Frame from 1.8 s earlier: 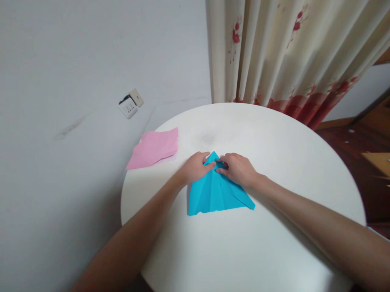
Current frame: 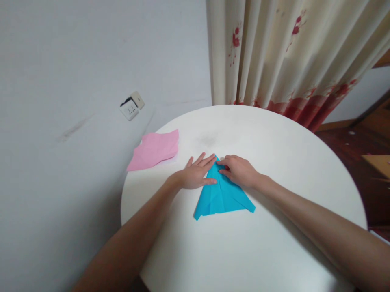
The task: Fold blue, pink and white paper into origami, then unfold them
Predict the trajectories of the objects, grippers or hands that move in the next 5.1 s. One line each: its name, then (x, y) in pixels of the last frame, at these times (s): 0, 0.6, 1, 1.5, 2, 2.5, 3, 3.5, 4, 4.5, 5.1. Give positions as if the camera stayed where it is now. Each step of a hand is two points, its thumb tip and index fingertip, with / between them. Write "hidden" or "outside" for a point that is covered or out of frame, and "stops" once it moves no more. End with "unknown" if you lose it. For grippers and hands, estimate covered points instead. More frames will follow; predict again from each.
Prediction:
blue origami paper: (220, 192) (220, 193) (220, 192) (224, 189) (226, 188) (226, 187) (226, 188) (228, 188) (231, 192) (227, 201) (215, 189)
left hand: (218, 182)/(217, 158) (217, 184)/(219, 160) (211, 204)/(217, 161) (222, 180)/(222, 161) (220, 172)/(222, 158) (219, 160)/(217, 149) (213, 203)/(216, 161) (219, 171)/(214, 158) (225, 176)/(225, 162) (223, 181)/(225, 169) (211, 173)/(210, 158)
right hand: (221, 171)/(217, 166) (215, 175)/(217, 166) (215, 177)/(216, 163) (220, 171)/(221, 161) (221, 172)/(221, 160) (222, 172)/(222, 161) (221, 173)/(221, 161) (223, 172)/(225, 161) (233, 168)/(234, 161) (231, 178)/(229, 167) (221, 178)/(219, 169)

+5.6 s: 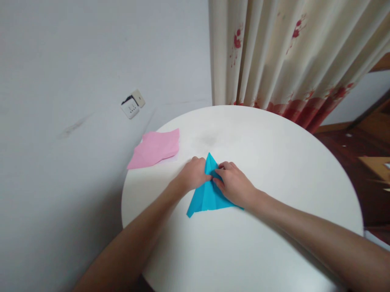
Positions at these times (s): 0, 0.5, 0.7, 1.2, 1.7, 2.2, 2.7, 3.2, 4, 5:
blue origami paper: (211, 190) (207, 190) (206, 192) (220, 185) (224, 194) (222, 202) (218, 199) (221, 193) (231, 209) (227, 175)
left hand: (210, 177)/(206, 166) (204, 176)/(206, 166) (206, 172)/(207, 169) (223, 154)/(221, 159) (224, 156)/(223, 160) (222, 157)/(217, 167) (226, 154)/(222, 165) (223, 154)/(225, 155) (207, 142)/(212, 150) (225, 158)/(221, 169)
right hand: (215, 179)/(215, 178) (214, 178)/(210, 182) (217, 173)/(211, 171) (221, 157)/(226, 163) (223, 154)/(228, 168) (223, 163)/(229, 169) (220, 160)/(225, 166) (221, 156)/(225, 165) (215, 173)/(229, 179) (216, 171)/(222, 174)

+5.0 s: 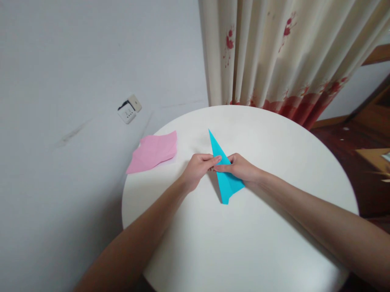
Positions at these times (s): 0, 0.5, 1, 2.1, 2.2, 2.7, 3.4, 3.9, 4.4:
blue origami paper: (224, 174) (205, 150) (212, 153) (217, 179) (217, 180) (223, 187) (221, 184) (224, 187) (223, 178)
left hand: (221, 157)/(218, 167) (196, 138)/(196, 147) (214, 151)/(214, 158) (205, 143)/(208, 147) (207, 144)/(209, 148) (212, 148)/(213, 151) (208, 144)/(210, 148) (199, 139)/(205, 144) (217, 152)/(216, 162)

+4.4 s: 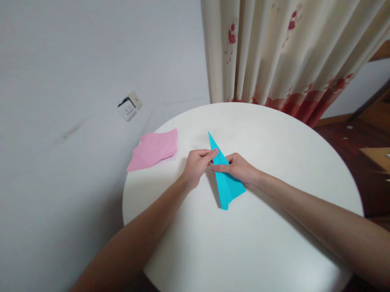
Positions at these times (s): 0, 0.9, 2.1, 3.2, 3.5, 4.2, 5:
blue origami paper: (224, 177) (224, 172) (225, 183) (226, 178) (226, 176) (222, 183) (225, 185)
left hand: (218, 150)/(217, 160) (225, 159)/(222, 168) (220, 152)/(218, 161) (219, 150)/(219, 159) (219, 148)/(223, 156) (218, 150)/(220, 153) (219, 150)/(224, 155)
right hand: (212, 169)/(220, 173) (221, 151)/(228, 160) (216, 162)/(225, 170) (220, 153)/(222, 162) (222, 151)/(222, 159) (215, 159)/(222, 171) (216, 159)/(221, 170)

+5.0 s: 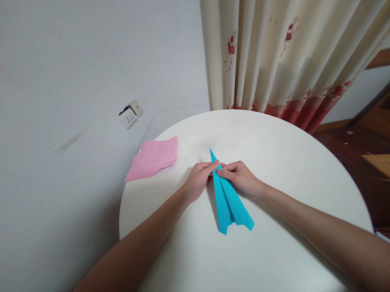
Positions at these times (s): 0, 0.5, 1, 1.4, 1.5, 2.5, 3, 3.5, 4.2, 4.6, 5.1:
blue origami paper: (227, 199) (211, 184) (206, 175) (226, 198) (227, 199) (208, 176) (222, 190) (228, 206) (227, 196) (231, 205) (229, 198)
left hand: (220, 161)/(225, 166) (202, 151)/(206, 155) (193, 146)/(196, 149) (219, 162)/(222, 165) (216, 159)/(219, 163) (195, 146)/(197, 150) (212, 156)/(215, 161) (207, 152)/(209, 160) (217, 160)/(220, 164) (218, 162)/(222, 163) (218, 161)/(219, 165)
right hand: (217, 172)/(222, 182) (213, 186)/(214, 189) (230, 181)/(232, 186) (216, 178)/(221, 185) (215, 179)/(222, 187) (215, 197)/(221, 199) (224, 160)/(220, 174) (212, 183)/(222, 191) (218, 168)/(222, 177) (219, 172)/(220, 177) (215, 172)/(213, 184)

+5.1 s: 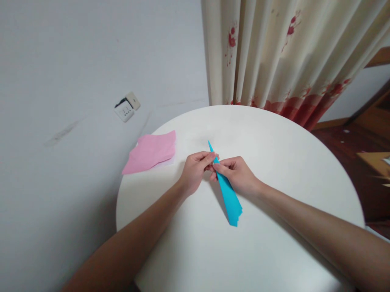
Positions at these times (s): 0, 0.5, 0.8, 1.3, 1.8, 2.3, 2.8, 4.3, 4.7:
blue origami paper: (227, 191) (232, 200) (231, 197) (209, 168) (210, 161) (209, 159) (207, 158) (209, 158) (211, 159)
left hand: (216, 154)/(217, 159) (203, 146)/(207, 148) (217, 154)/(225, 159) (191, 138)/(196, 143) (215, 153)/(218, 157) (216, 154)/(216, 163) (216, 154)/(217, 163) (167, 133)/(178, 134) (209, 151)/(214, 155)
right hand: (213, 165)/(211, 178) (211, 170)/(210, 180) (213, 166)/(211, 178) (208, 177)/(209, 187) (211, 167)/(210, 179) (220, 156)/(215, 175) (218, 158)/(217, 174) (218, 162)/(219, 173) (217, 162)/(219, 171)

